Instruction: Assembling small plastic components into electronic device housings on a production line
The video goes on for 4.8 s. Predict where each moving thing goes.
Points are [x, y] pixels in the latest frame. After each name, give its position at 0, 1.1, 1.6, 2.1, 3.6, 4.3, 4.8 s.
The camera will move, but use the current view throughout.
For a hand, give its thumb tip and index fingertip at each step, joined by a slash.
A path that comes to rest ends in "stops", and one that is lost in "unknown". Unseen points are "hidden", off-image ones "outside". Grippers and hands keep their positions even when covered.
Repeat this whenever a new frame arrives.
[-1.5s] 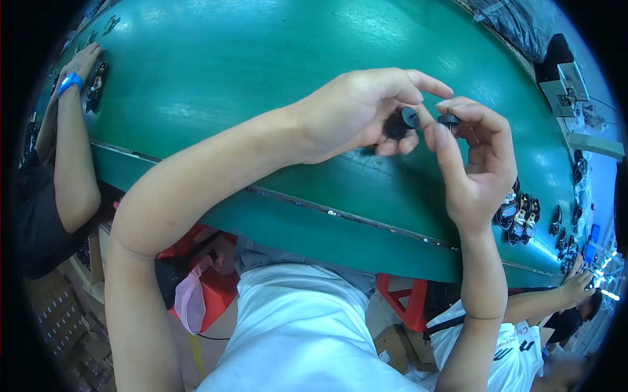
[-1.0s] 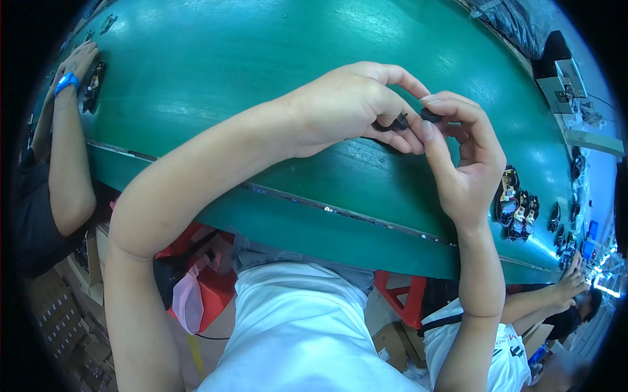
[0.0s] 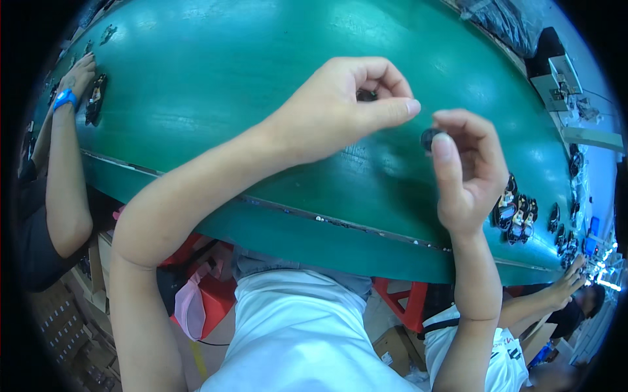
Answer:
black scroll wheel: [431, 140] hidden hidden hidden hidden [372, 146] [372, 146]
left hand: [413, 116]/[412, 108] [409, 134]/[383, 143] [405, 137]/[374, 151] [401, 132]/[364, 144] [408, 154]/[374, 166] [390, 218]/[348, 219] [384, 105]/[364, 132]
right hand: [430, 139]/[439, 116] [399, 177]/[417, 167] [403, 172]/[420, 158] [406, 169]/[414, 156] [419, 166]/[419, 141] [405, 217]/[399, 182] [435, 111]/[429, 101]

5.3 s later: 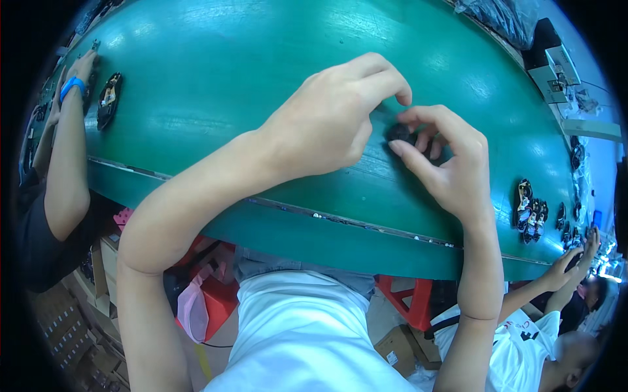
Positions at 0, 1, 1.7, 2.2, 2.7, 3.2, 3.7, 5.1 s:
black scroll wheel: [398, 134] [412, 107] [408, 105] [416, 96] [412, 98] [404, 95] [404, 94] [424, 95]
black scroll wheel: hidden [391, 115] [402, 123] [396, 117] [391, 105] [381, 98] [381, 102] [362, 97]
left hand: [356, 105]/[399, 100] [385, 118]/[389, 92] [394, 125]/[390, 115] [396, 119]/[394, 100] [397, 113]/[400, 92] [386, 108]/[389, 89] [383, 111]/[384, 91] [348, 105]/[357, 84]
right hand: [396, 148]/[404, 119] [418, 115]/[419, 98] [421, 105]/[414, 91] [435, 91]/[417, 79] [427, 94]/[413, 79] [415, 98]/[411, 83] [414, 103]/[413, 76] [400, 100]/[408, 81]

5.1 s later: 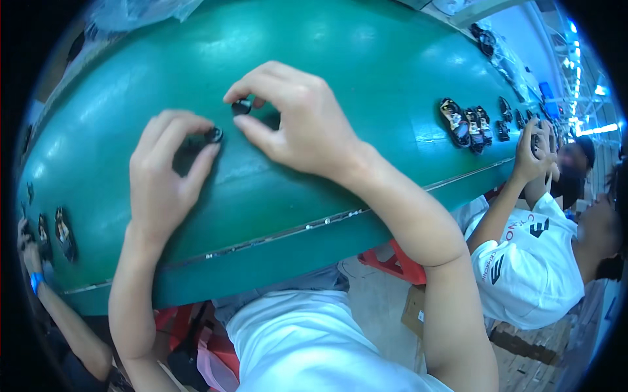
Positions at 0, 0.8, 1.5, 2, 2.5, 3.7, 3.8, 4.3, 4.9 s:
black scroll wheel: [240, 107] [229, 143] [250, 139] [265, 136] [270, 127] [259, 121] [256, 120] [256, 118] [260, 110]
left hand: [206, 148]/[201, 128] [208, 161]/[208, 140] [222, 163]/[223, 147] [242, 148]/[236, 130] [256, 142]/[247, 120] [253, 143]/[238, 131] [253, 140]/[239, 127] [245, 135]/[233, 125] [246, 122]/[233, 124]
right hand: [242, 117]/[236, 98] [228, 157]/[218, 132] [227, 171]/[221, 147] [251, 142]/[240, 128] [264, 117]/[258, 114] [258, 119]/[248, 125] [259, 116]/[252, 119] [262, 114]/[260, 125] [268, 112]/[270, 118]

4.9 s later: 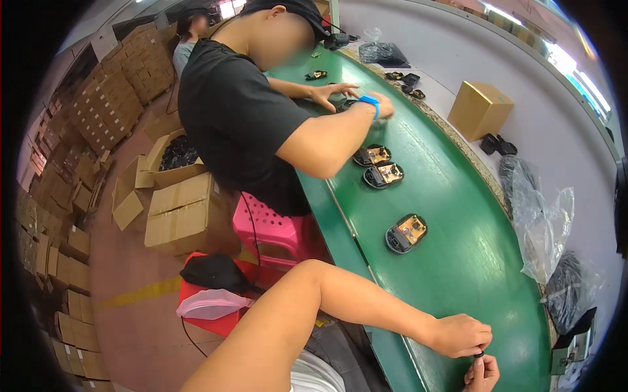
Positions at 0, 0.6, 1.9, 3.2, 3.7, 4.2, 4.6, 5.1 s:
left hand: [477, 354]/[474, 347] [478, 352]/[468, 354] [472, 357]/[461, 352] [474, 359]/[461, 354] [479, 357]/[464, 352] [480, 356]/[465, 353] stops

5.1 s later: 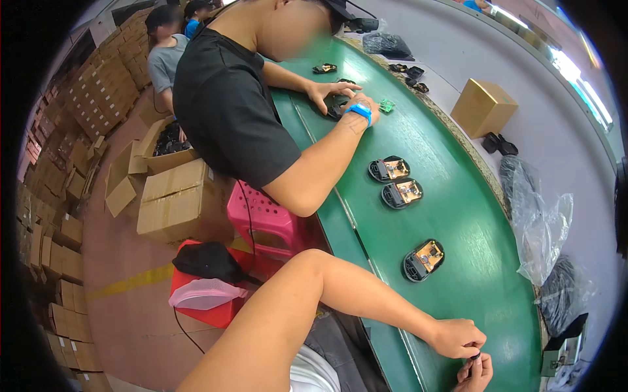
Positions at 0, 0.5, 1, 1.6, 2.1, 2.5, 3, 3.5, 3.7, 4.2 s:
black scroll wheel: [475, 357] [473, 358] [472, 358] [473, 355] [472, 349] [472, 345] [463, 340] [476, 340] [471, 341] [464, 339]
black mouse base with circuit board: [423, 261] [423, 261] [423, 261] [423, 261] [423, 261] [423, 261] [452, 293] [470, 359] [465, 351] [459, 346]
left hand: [474, 355]/[466, 350] [474, 355]/[465, 351] [474, 355]/[464, 351] [474, 352]/[464, 349] [458, 359]/[463, 353] [462, 329]/[471, 326] [406, 278]/[431, 263] [457, 335]/[477, 316] [447, 338]/[465, 326] [454, 333]/[463, 329]
right hand: [477, 356]/[473, 360] [478, 357]/[469, 363] [480, 356]/[468, 365] [479, 354]/[471, 355] [472, 357]/[470, 355] [469, 349]/[474, 340] [457, 345]/[466, 336] [470, 344]/[480, 335] [466, 345]/[474, 337] [458, 345]/[471, 335]

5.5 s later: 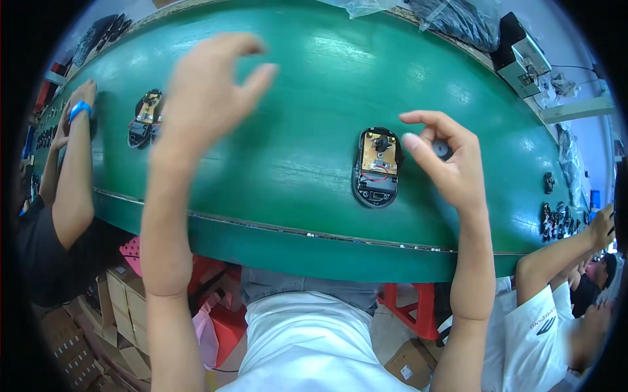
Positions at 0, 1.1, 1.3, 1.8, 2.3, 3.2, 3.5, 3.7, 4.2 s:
black scroll wheel: [442, 149] [412, 142] [411, 139] [406, 131] [412, 133] [413, 150] [421, 128] [405, 134] [377, 146]
black mouse base with circuit board: [378, 167] [427, 170] [443, 165] stops
black mouse base with circuit board: hidden [368, 166] [372, 170] [373, 176] [375, 180] [375, 175] [361, 171] [363, 172] [367, 175]
black mouse base with circuit board: [145, 119] hidden hidden hidden [337, 141] [340, 134] [327, 143] [328, 160] [328, 160]
left hand: [261, 67]/[251, 49] [360, 182]/[362, 121] [366, 184]/[364, 124] [360, 167]/[376, 145] [342, 189]/[379, 174] [340, 180]/[369, 171] [332, 166]/[357, 163] [341, 155]/[362, 143] [355, 157]/[362, 134]
right hand: [403, 148]/[406, 120] [415, 125]/[397, 126] [407, 127]/[387, 131] [408, 136]/[400, 120] [416, 135]/[412, 118] [407, 138]/[398, 144] [420, 124]/[411, 117] [396, 148]/[400, 124] [374, 158]/[377, 134]

